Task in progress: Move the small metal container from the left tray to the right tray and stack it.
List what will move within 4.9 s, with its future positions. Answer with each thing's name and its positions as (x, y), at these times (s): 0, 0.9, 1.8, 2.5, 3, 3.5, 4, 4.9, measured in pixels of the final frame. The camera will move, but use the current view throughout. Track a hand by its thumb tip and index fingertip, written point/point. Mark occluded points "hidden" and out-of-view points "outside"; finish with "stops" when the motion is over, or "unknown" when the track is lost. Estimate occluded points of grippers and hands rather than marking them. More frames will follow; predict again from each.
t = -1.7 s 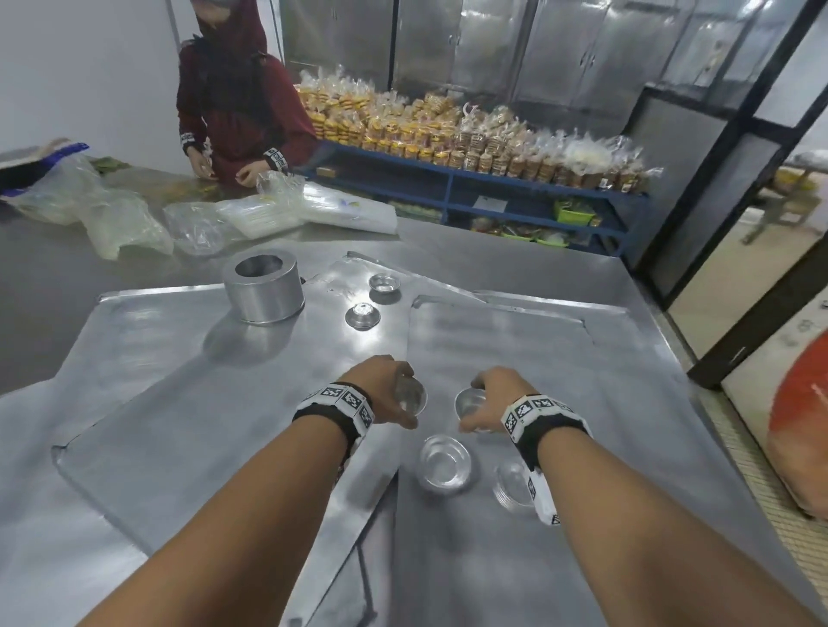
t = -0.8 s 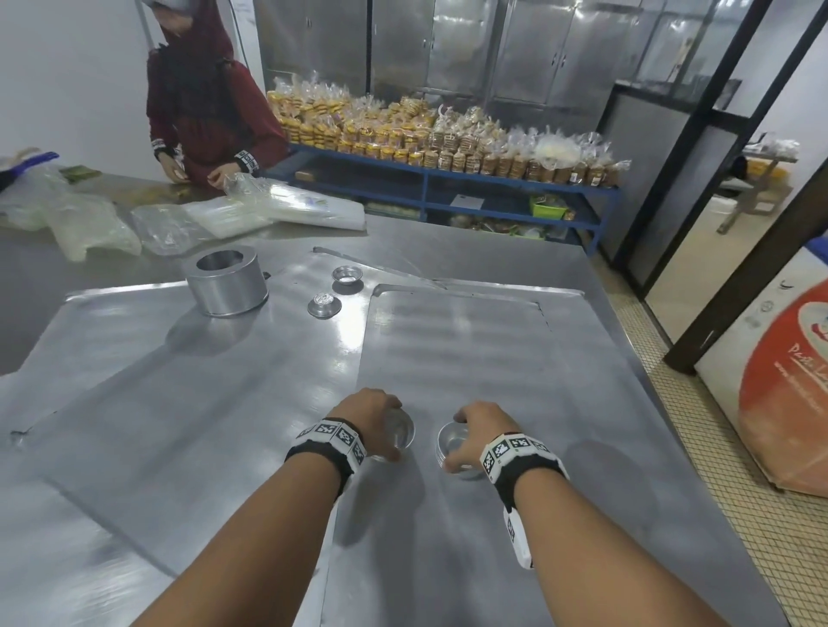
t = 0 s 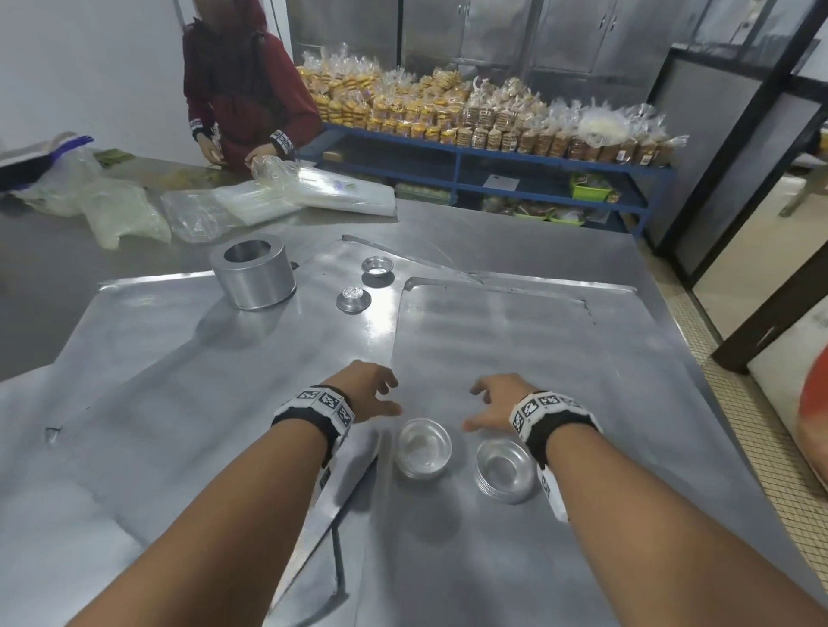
small round metal tin: (353, 299) (353, 299) (349, 295) (408, 357) (436, 418) (436, 443) (433, 445) (422, 443)
small round metal tin: (376, 266) (376, 266) (387, 269) (451, 344) (489, 416) (494, 463) (494, 469) (500, 471)
left hand: (405, 408)/(395, 384) (367, 308)/(351, 291) (366, 299)/(351, 285) (412, 379)/(387, 357) (434, 462)/(407, 424) (428, 487)/(418, 440) (426, 496)/(416, 452) (403, 440)/(410, 424)
right hand: (460, 428)/(472, 392) (381, 275)/(389, 256) (375, 282)/(388, 254) (439, 368)/(449, 321) (479, 447)/(486, 390) (489, 498)/(487, 433) (486, 500)/(491, 435) (528, 473)/(509, 458)

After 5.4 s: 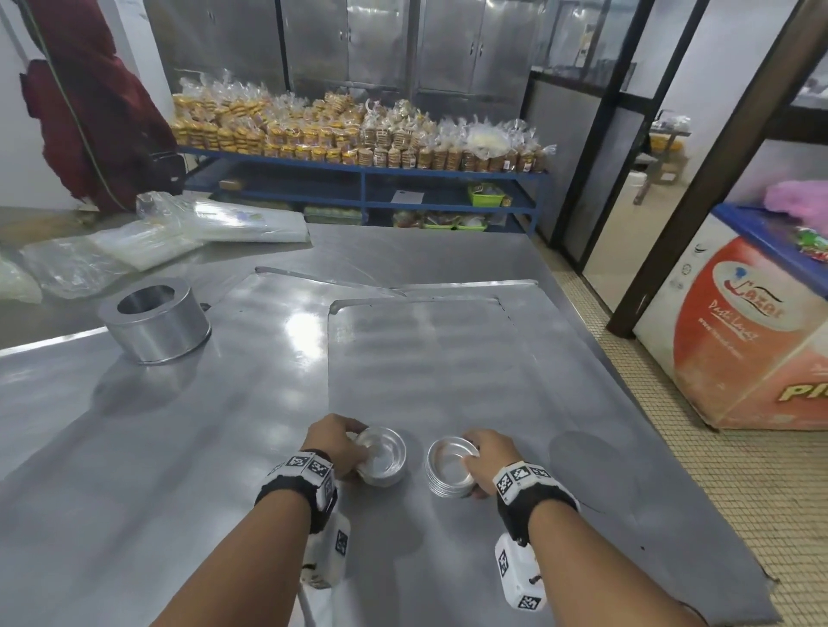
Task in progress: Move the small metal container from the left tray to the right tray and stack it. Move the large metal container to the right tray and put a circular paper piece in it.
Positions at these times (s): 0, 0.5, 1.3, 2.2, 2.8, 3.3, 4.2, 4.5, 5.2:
small round metal tin: (380, 452) (418, 343) (465, 254) (477, 266) stops
small round metal tin: (453, 463) (499, 365) (511, 254) (505, 268) stops
stack of small metal tins: (380, 460) (418, 351) (465, 259) (476, 270) stops
stack of small metal tins: (453, 471) (496, 371) (509, 258) (505, 272) stops
large round metal container: (157, 321) (157, 321) (157, 321) (157, 321) (157, 321) (157, 321) (156, 320) (154, 312) (288, 294)
left hand: (374, 454)/(375, 434) (403, 347)/(411, 331) (457, 258)/(456, 250) (470, 268)/(465, 264) (455, 258)/(453, 261) (340, 261)/(339, 263) (122, 302)/(111, 318) (126, 311)/(117, 314) (263, 309)/(245, 268)
right hand: (478, 460)/(455, 458) (522, 365)/(506, 356) (519, 260)/(515, 253) (519, 267)/(525, 270) (509, 263)/(513, 268) (405, 266)/(406, 271) (164, 298)/(188, 305) (178, 308)/(187, 309) (323, 259)/(332, 285)

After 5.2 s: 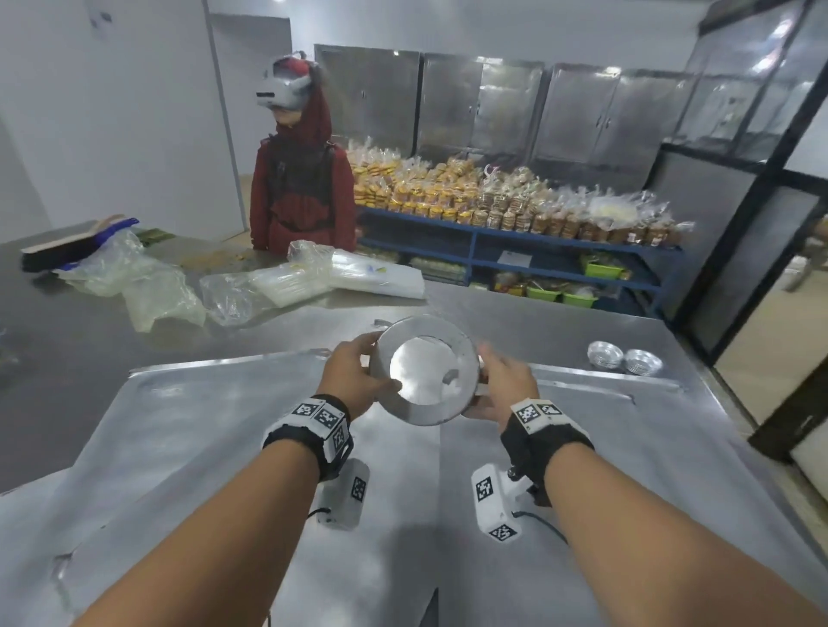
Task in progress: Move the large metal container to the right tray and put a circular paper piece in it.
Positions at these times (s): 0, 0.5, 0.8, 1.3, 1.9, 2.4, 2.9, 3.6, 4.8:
large round metal container: (424, 370) (610, 498) (656, 598) outside outside outside outside outside (640, 496)
flat circular liner: hidden hidden hidden outside outside outside (730, 586) (671, 624) (650, 509)
left hand: (403, 385)/(391, 339) (562, 430)/(528, 459) (599, 497)/(580, 522) (615, 604)/(615, 557) (627, 611)/(605, 559) (631, 615)/(602, 555) (621, 613)/(606, 561) (634, 619)/(607, 555) (608, 492)/(594, 442)
right hand: (470, 343)/(471, 368) (635, 506)/(645, 510) outside/(679, 578) outside outside outside (750, 547)/(747, 522) (687, 579)/(688, 579) (659, 561)/(677, 481)

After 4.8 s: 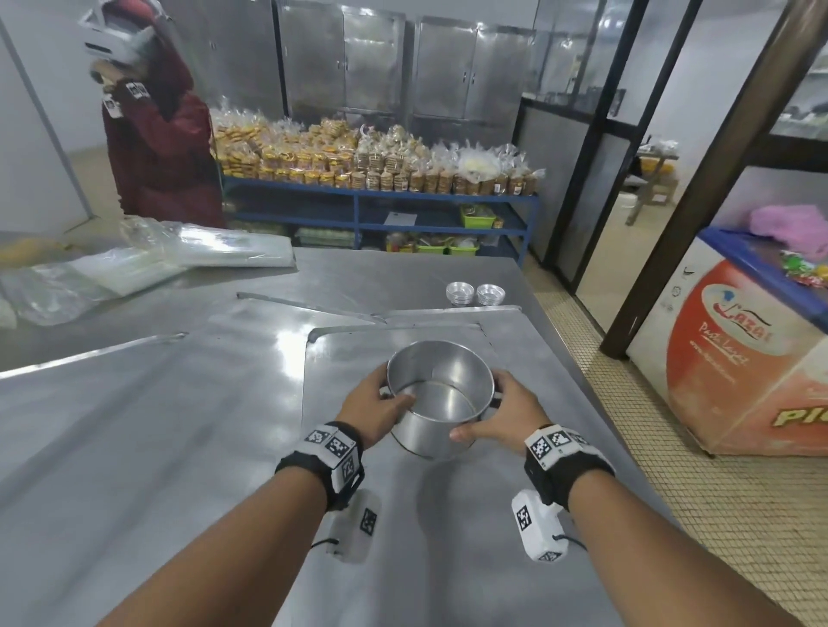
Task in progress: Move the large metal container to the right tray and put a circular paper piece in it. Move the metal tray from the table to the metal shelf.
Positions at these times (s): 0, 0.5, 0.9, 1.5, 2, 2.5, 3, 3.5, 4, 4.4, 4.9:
large round metal container: (440, 396) (430, 277) (420, 266) (417, 283) stops
large flat metal tray: (414, 472) (414, 472) (414, 472) (414, 472) (414, 472) (414, 472) (414, 472) (414, 472) (414, 472) (413, 469) (332, 508)
left hand: (414, 398)/(410, 362) (414, 272)/(409, 262) (411, 260)/(404, 259) (406, 276)/(400, 280) (377, 307)/(367, 300) (320, 426)/(302, 414) (338, 500)/(321, 497) (345, 465)/(293, 473) (346, 471)/(296, 473) (317, 485)/(262, 486) (175, 548)/(144, 548)
right hand: (454, 441)/(477, 379) (440, 296)/(454, 266) (427, 278)/(436, 262) (423, 293)/(436, 285) (466, 341)/(481, 322) (495, 473)/(518, 447) (495, 550)/(519, 511) (511, 465)/(546, 441) (509, 460)/(542, 426) (502, 466)/(537, 428) (434, 516)/(495, 468)

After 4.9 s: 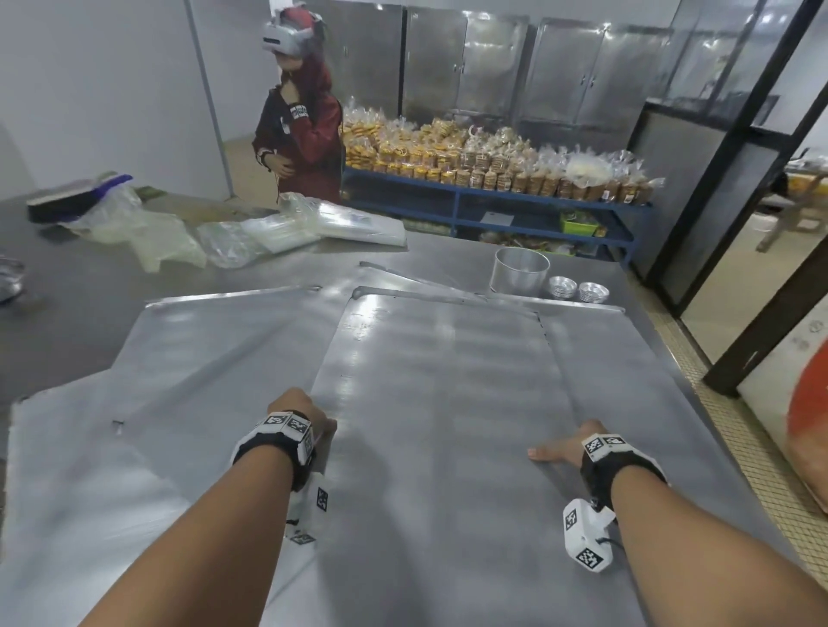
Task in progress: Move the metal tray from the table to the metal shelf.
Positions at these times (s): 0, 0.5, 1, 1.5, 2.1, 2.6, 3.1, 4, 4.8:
large flat metal tray: (442, 433) (342, 429) (324, 400) (335, 372) (343, 349) (351, 349) (349, 350) (318, 384) outside
large flat metal tray: (252, 388) (252, 388) (252, 388) (252, 388) (252, 388) (443, 288) (437, 286) hidden hidden
left hand: (333, 426)/(311, 422) (222, 408)/(204, 400) (228, 382)/(210, 369) (249, 358)/(239, 350) (273, 331)/(269, 324) (289, 324)/(277, 318) (292, 329)/(279, 321) (250, 348)/(233, 336) (321, 496)/(316, 448)
right hand: (533, 456)/(591, 434) (416, 467)/(498, 452) (385, 430)/(460, 426) (385, 410)/(443, 414) (375, 374)/(435, 381) unknown

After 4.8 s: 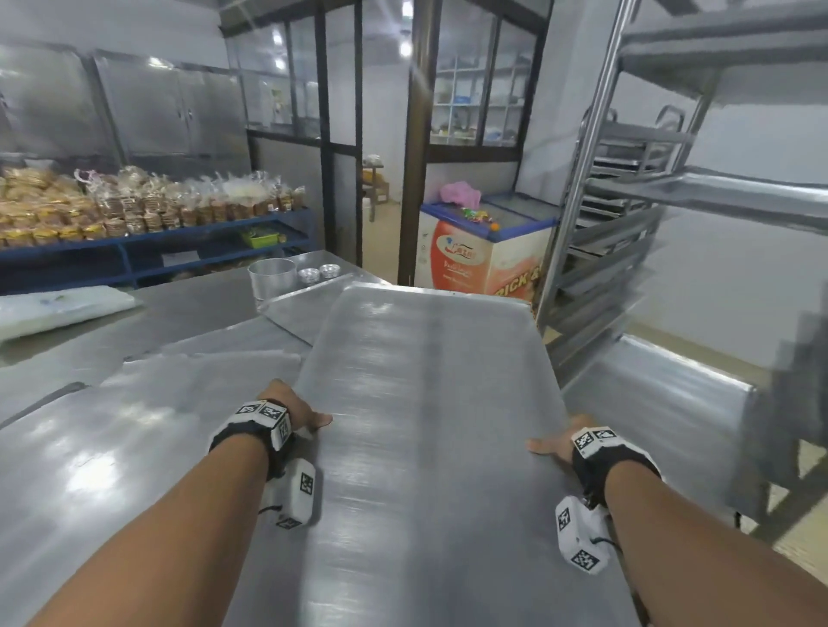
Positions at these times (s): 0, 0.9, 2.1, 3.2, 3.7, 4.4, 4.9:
large flat metal tray: (430, 433) (600, 488) (656, 396) (653, 379) (648, 391) (671, 351) (673, 339)
left hand: (333, 421)/(294, 418) (502, 420)/(467, 383) (571, 352)/(545, 340) (579, 336)/(547, 319) unknown
right hand: (520, 451)/(552, 439) (740, 574)/(817, 605) (758, 433)/(812, 451) (597, 426)/(597, 428) (469, 415)/(476, 408) (644, 444)/(608, 389) (642, 425)/(638, 385)

